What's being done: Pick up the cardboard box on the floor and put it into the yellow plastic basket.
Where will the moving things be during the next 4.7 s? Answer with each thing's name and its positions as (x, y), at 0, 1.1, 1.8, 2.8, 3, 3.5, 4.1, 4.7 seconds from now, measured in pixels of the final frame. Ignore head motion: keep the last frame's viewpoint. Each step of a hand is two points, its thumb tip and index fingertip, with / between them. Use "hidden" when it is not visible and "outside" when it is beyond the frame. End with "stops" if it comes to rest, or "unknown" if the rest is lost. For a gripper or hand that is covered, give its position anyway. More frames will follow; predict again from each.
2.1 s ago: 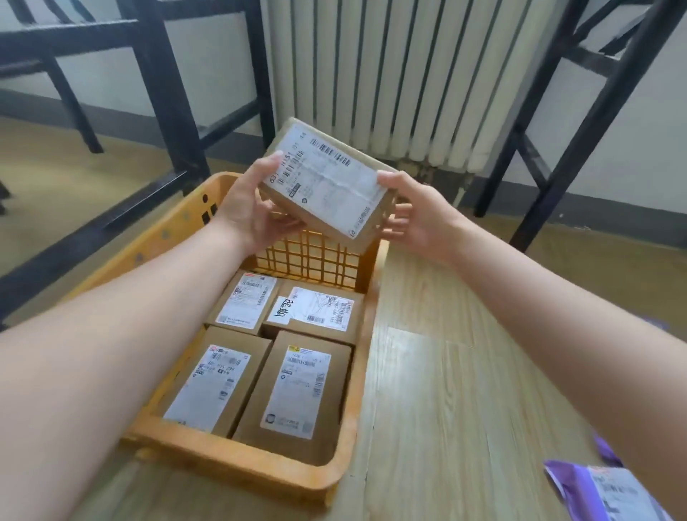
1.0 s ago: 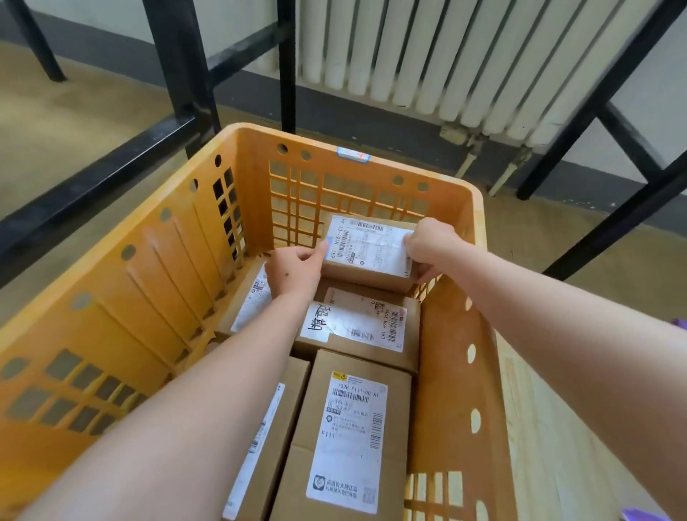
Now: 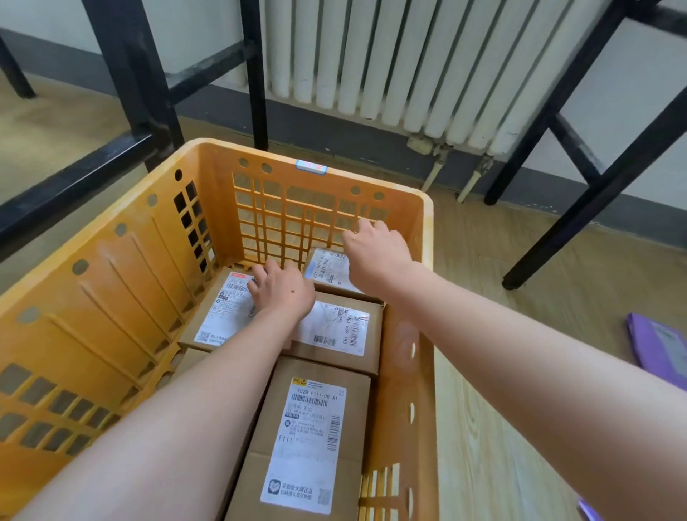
cardboard box with label 400A B019 J02: hidden hidden outside outside outside outside (602, 245) (127, 379)
left hand: (306, 275)/(288, 264) outside outside outside outside outside (518, 203)/(491, 194) (146, 316)/(128, 323)
right hand: (358, 259)/(349, 240) outside outside outside outside outside (598, 232)/(536, 231) (176, 370)/(193, 350)

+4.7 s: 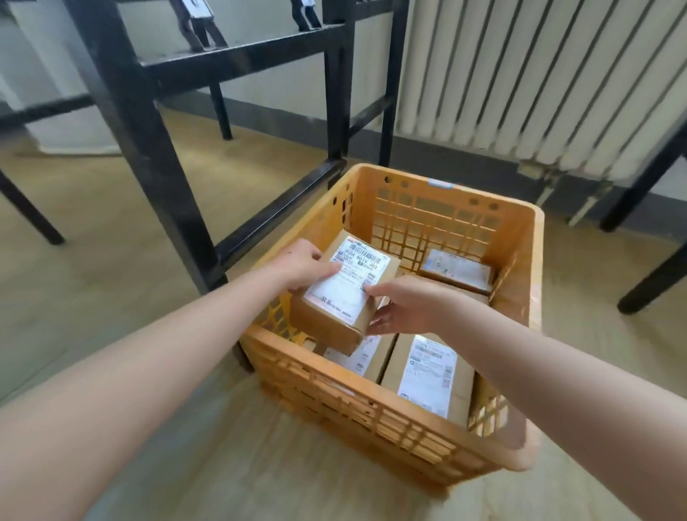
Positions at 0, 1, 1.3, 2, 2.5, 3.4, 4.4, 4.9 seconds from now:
cardboard box with label 400A B019 J02: (343, 290) (435, 375) (424, 384) stops
left hand: (344, 264)/(332, 267) (430, 343)/(410, 345) (450, 292)/(444, 294) outside outside outside outside outside
right hand: (360, 296)/(361, 293) (432, 374)/(454, 345) (473, 307)/(471, 287) outside outside outside outside outside

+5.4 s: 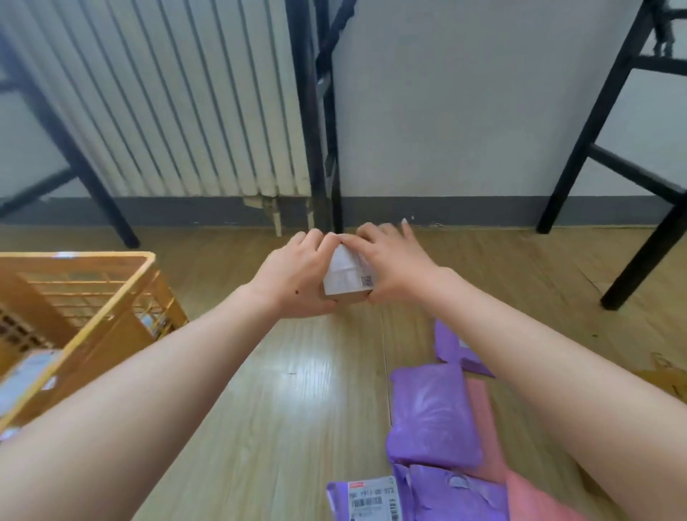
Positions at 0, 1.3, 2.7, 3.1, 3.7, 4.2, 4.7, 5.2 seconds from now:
small narrow cardboard box with white label: (348, 271) (4, 335) (59, 328) (62, 323) (50, 328) (51, 327) (70, 334) (49, 336)
left hand: (346, 302)/(339, 242) outside (15, 338)/(36, 303) (42, 341)/(49, 303) (45, 334)/(23, 334) (71, 315)/(24, 302) (86, 343)/(50, 338) (30, 325)/(30, 324)
right hand: (360, 299)/(338, 234) (47, 347)/(23, 306) (31, 357)/(33, 325) (37, 365)/(39, 327) (77, 344)/(70, 319) (65, 360)/(75, 341) (70, 353)/(79, 350) (61, 330)/(61, 321)

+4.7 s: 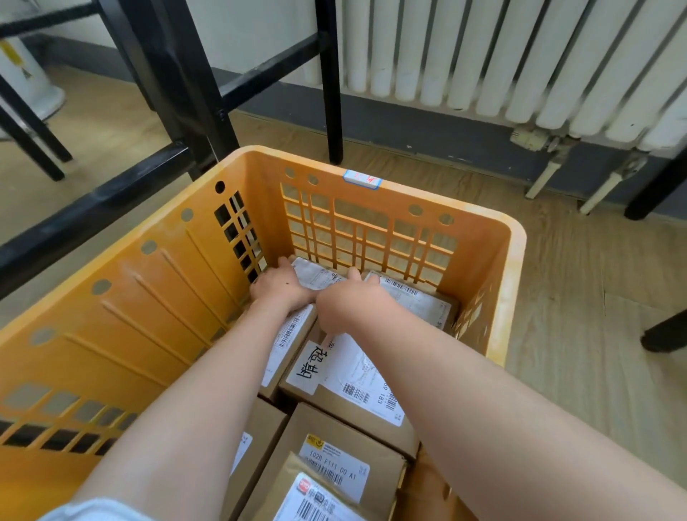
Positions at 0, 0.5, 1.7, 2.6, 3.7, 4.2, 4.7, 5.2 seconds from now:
small narrow cardboard box with white label: (317, 278) (313, 283) hidden hidden hidden hidden hidden (269, 386)
taped cardboard box with red-marked label: hidden hidden hidden hidden hidden hidden (330, 392) (201, 348)
left hand: (326, 291)/(282, 266) (291, 260)/(285, 255) unknown
right hand: (336, 319)/(333, 309) (340, 289)/(331, 269) unknown

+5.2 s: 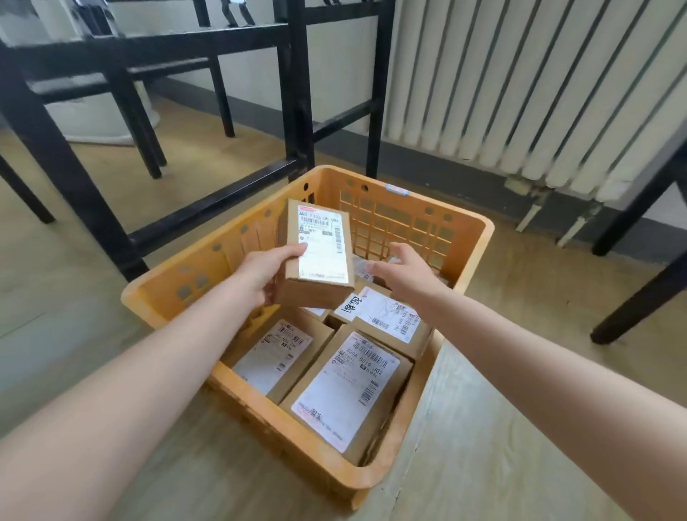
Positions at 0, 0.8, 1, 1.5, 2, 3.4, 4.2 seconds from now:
cardboard box with label 400A B019 J02: (348, 391) (348, 391) (348, 391) (355, 374) (337, 390) hidden hidden
taped cardboard box with red-marked label: (317, 254) (283, 277) (287, 272) (268, 318) (271, 342) hidden hidden
left hand: (309, 250)/(300, 256) (271, 277)/(271, 272) (273, 271)/(273, 269) (255, 310)/(268, 302) (242, 349)/(262, 343) outside unknown
right hand: (367, 263)/(389, 240) (399, 262)/(410, 234) (362, 300)/(357, 259) (348, 401)/(356, 303) (355, 407)/(348, 324) outside unknown

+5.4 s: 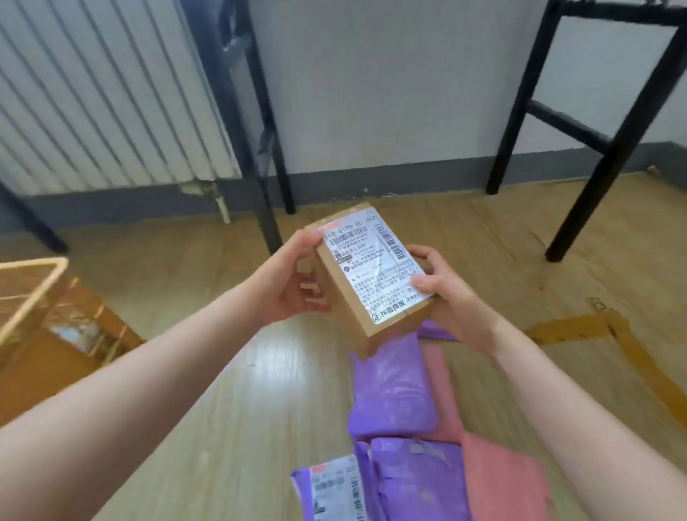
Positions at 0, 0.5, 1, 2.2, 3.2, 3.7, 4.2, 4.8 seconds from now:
tall cardboard box with shipping label: (370, 277) outside outside outside outside outside outside outside
left hand: (325, 238)/(338, 259) outside outside outside outside outside outside outside
right hand: (410, 285)/(397, 255) outside outside outside outside outside outside outside

